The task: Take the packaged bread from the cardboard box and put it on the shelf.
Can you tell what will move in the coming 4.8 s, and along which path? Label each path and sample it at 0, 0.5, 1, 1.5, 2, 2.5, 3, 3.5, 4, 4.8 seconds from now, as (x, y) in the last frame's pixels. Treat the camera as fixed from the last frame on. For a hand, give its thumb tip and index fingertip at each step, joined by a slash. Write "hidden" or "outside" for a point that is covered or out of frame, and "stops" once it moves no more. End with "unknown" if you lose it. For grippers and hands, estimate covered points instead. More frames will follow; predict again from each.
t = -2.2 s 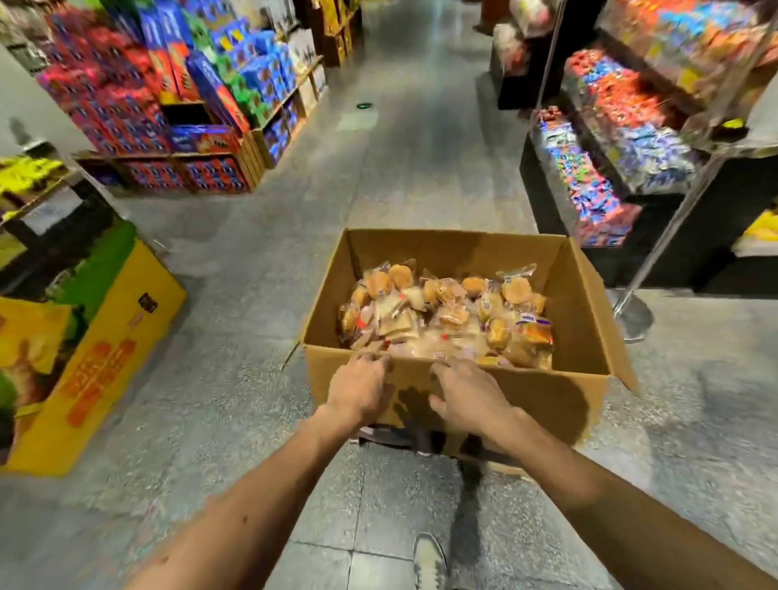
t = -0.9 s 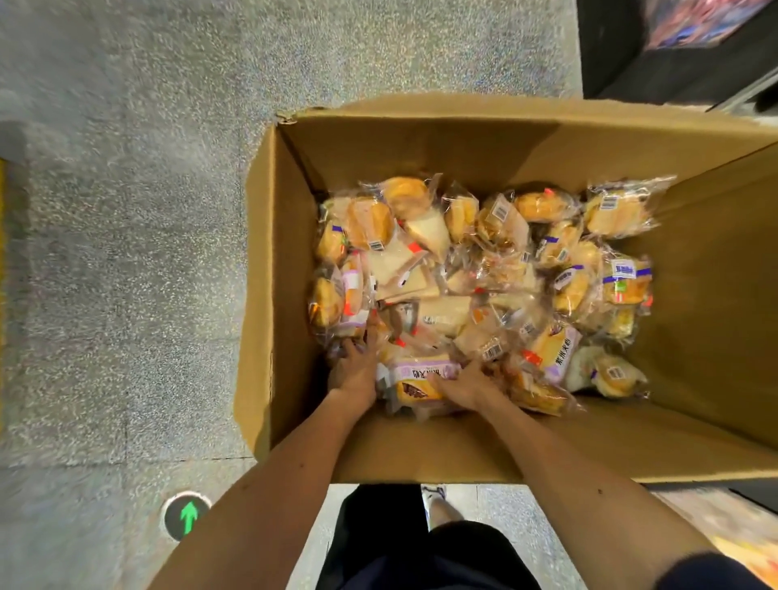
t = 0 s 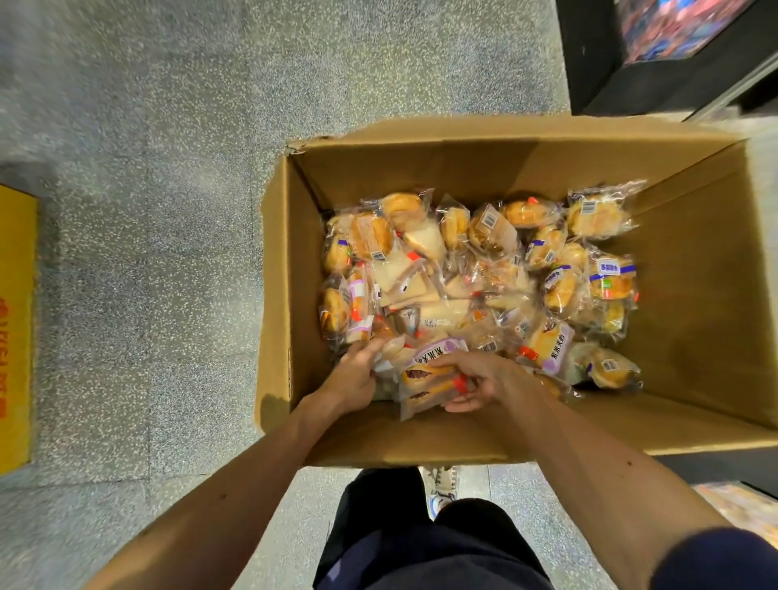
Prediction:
purple-label sandwich bread pack: (391, 360) (527, 328) outside hidden hidden hidden outside outside outside outside
purple-label sandwich bread pack: (432, 375) (596, 364) outside hidden hidden hidden hidden hidden hidden outside
left hand: (364, 376)/(387, 336) (455, 369)/(553, 354) outside unknown
right hand: (427, 369)/(435, 373) (563, 370)/(553, 357) outside unknown

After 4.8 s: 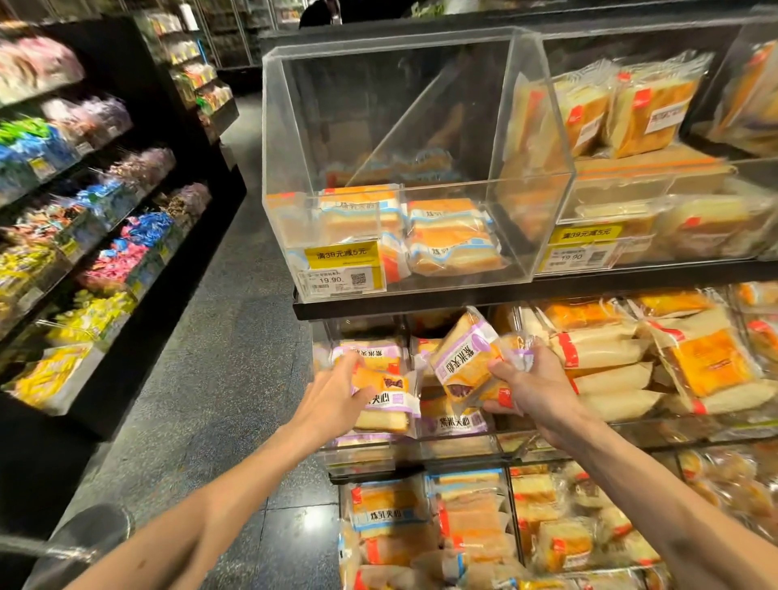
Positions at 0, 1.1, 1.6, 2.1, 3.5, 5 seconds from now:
purple-label sandwich bread pack: (466, 355) (453, 366) (451, 362) (448, 360) stops
purple-label sandwich bread pack: (511, 371) (506, 373) (532, 361) (525, 378) (381, 417) hidden
left hand: (375, 384)/(366, 364) (453, 375)/(447, 360) (437, 392)/(445, 390) (438, 397)/(442, 395) (347, 405)/(349, 393) outside
right hand: (488, 361)/(506, 343) (477, 367)/(487, 348) (530, 341)/(545, 321) (528, 364)/(533, 342) (384, 403)/(402, 411) outside

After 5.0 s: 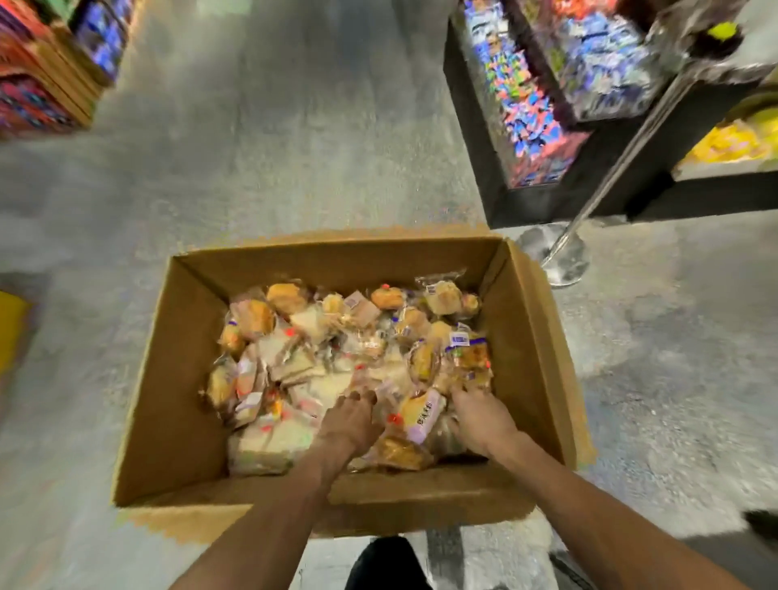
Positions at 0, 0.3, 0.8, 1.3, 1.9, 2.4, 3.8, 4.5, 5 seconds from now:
purple-label sandwich bread pack: (421, 414) (421, 414) (421, 414) (403, 398) (403, 379) outside hidden hidden hidden
blue-stripe round bun pack: (424, 360) (424, 360) (424, 360) (437, 366) (470, 388) hidden hidden hidden hidden
left hand: (383, 417)/(371, 397) (398, 406)/(379, 393) (419, 422)/(384, 384) (398, 413)/(389, 388) (399, 392)/(386, 359) outside unknown
right hand: (447, 420)/(450, 390) (417, 377)/(456, 360) (403, 374)/(435, 339) (426, 381)/(444, 346) (465, 419)/(486, 372) unknown

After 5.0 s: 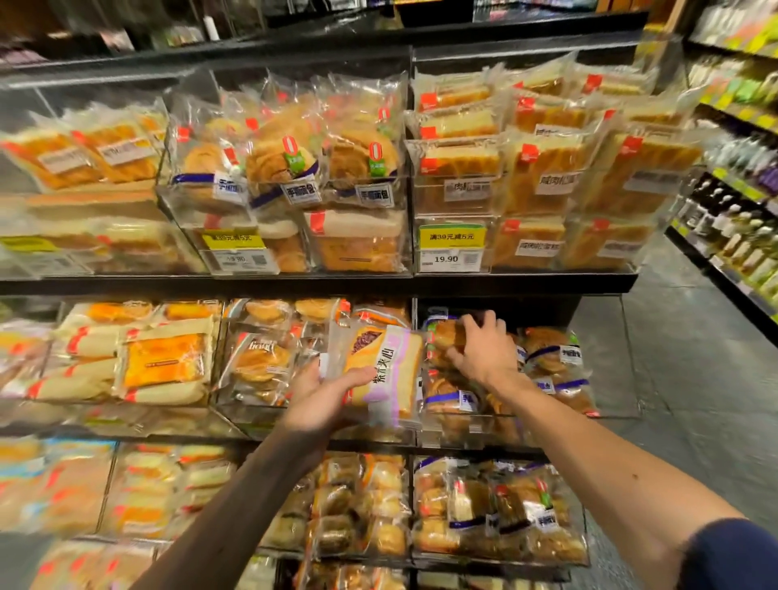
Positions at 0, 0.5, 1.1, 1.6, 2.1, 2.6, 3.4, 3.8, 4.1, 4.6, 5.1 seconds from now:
purple-label sandwich bread pack: (379, 371) (341, 374) outside outside outside outside (6, 348) (27, 366) (35, 335) (48, 333) (52, 332)
white sandwich bread pack: hidden (377, 387) outside outside outside outside outside outside outside stops
left hand: (378, 373)/(368, 362) (315, 386)/(326, 373) outside outside outside outside outside outside outside outside outside
right hand: (450, 348)/(465, 321) (380, 335)/(351, 352) (19, 449)/(18, 448) outside outside (28, 380)/(33, 372) (16, 362)/(31, 354) outside outside/(13, 327) outside/(46, 326) outside

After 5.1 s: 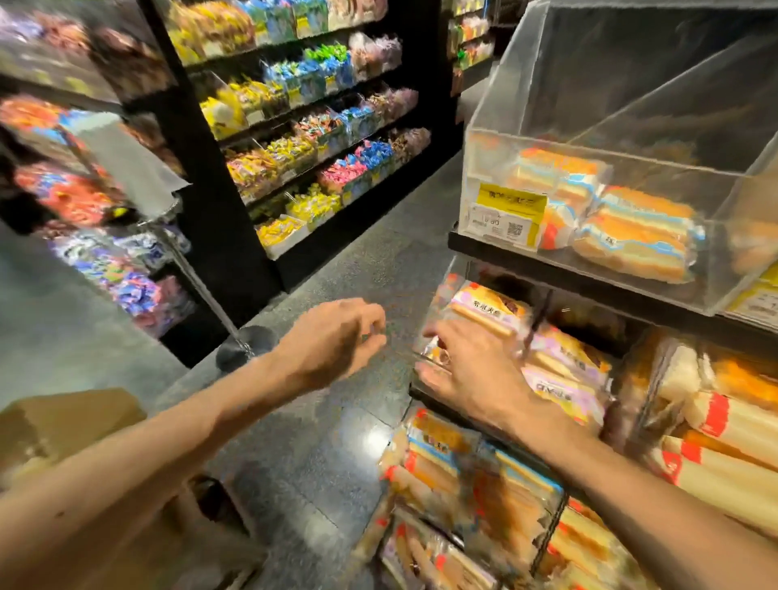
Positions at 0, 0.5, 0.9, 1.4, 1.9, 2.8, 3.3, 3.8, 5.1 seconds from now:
blue-stripe round bun pack with green sticker: hidden (84, 502) (84, 502) (84, 502) (84, 502) (7, 555) outside outside hidden
left hand: (386, 336)/(378, 332) outside outside outside outside outside outside outside unknown
right hand: (413, 366)/(424, 339) outside/(10, 540) outside (29, 552)/(14, 540) (74, 544)/(29, 552) outside outside outside unknown

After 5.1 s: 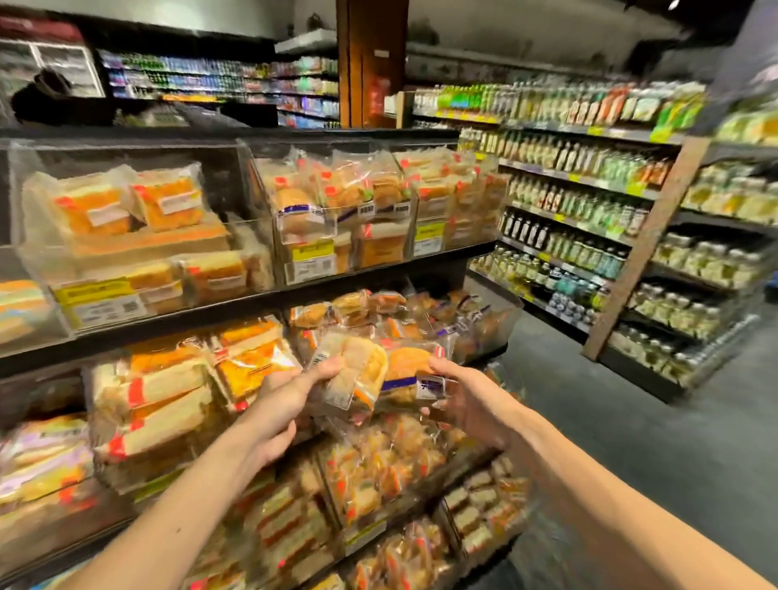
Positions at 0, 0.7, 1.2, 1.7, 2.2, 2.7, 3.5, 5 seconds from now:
blue-stripe round bun pack with green sticker: (411, 373) (468, 298) (437, 320) hidden hidden hidden hidden hidden
orange-stripe bun pack: (350, 372) (408, 297) (410, 301) (424, 296) (392, 317) (177, 467) outside outside
white sandwich bread pack: hidden (440, 298) (442, 293) (450, 291) (427, 308) (267, 389) outside outside
white sandwich bread pack: hidden hidden hidden hidden hidden (231, 464) outside outside
left hand: (342, 357)/(343, 371) (406, 287)/(407, 293) (410, 291)/(411, 295) (428, 285)/(421, 293) (395, 304)/(387, 312) (153, 453)/(170, 459) outside outside
right hand: (423, 364)/(408, 376) (474, 291)/(488, 290) (441, 314)/(447, 312) (446, 279)/(443, 288) (431, 304)/(417, 308) (293, 396)/(272, 383) (37, 494)/outside outside

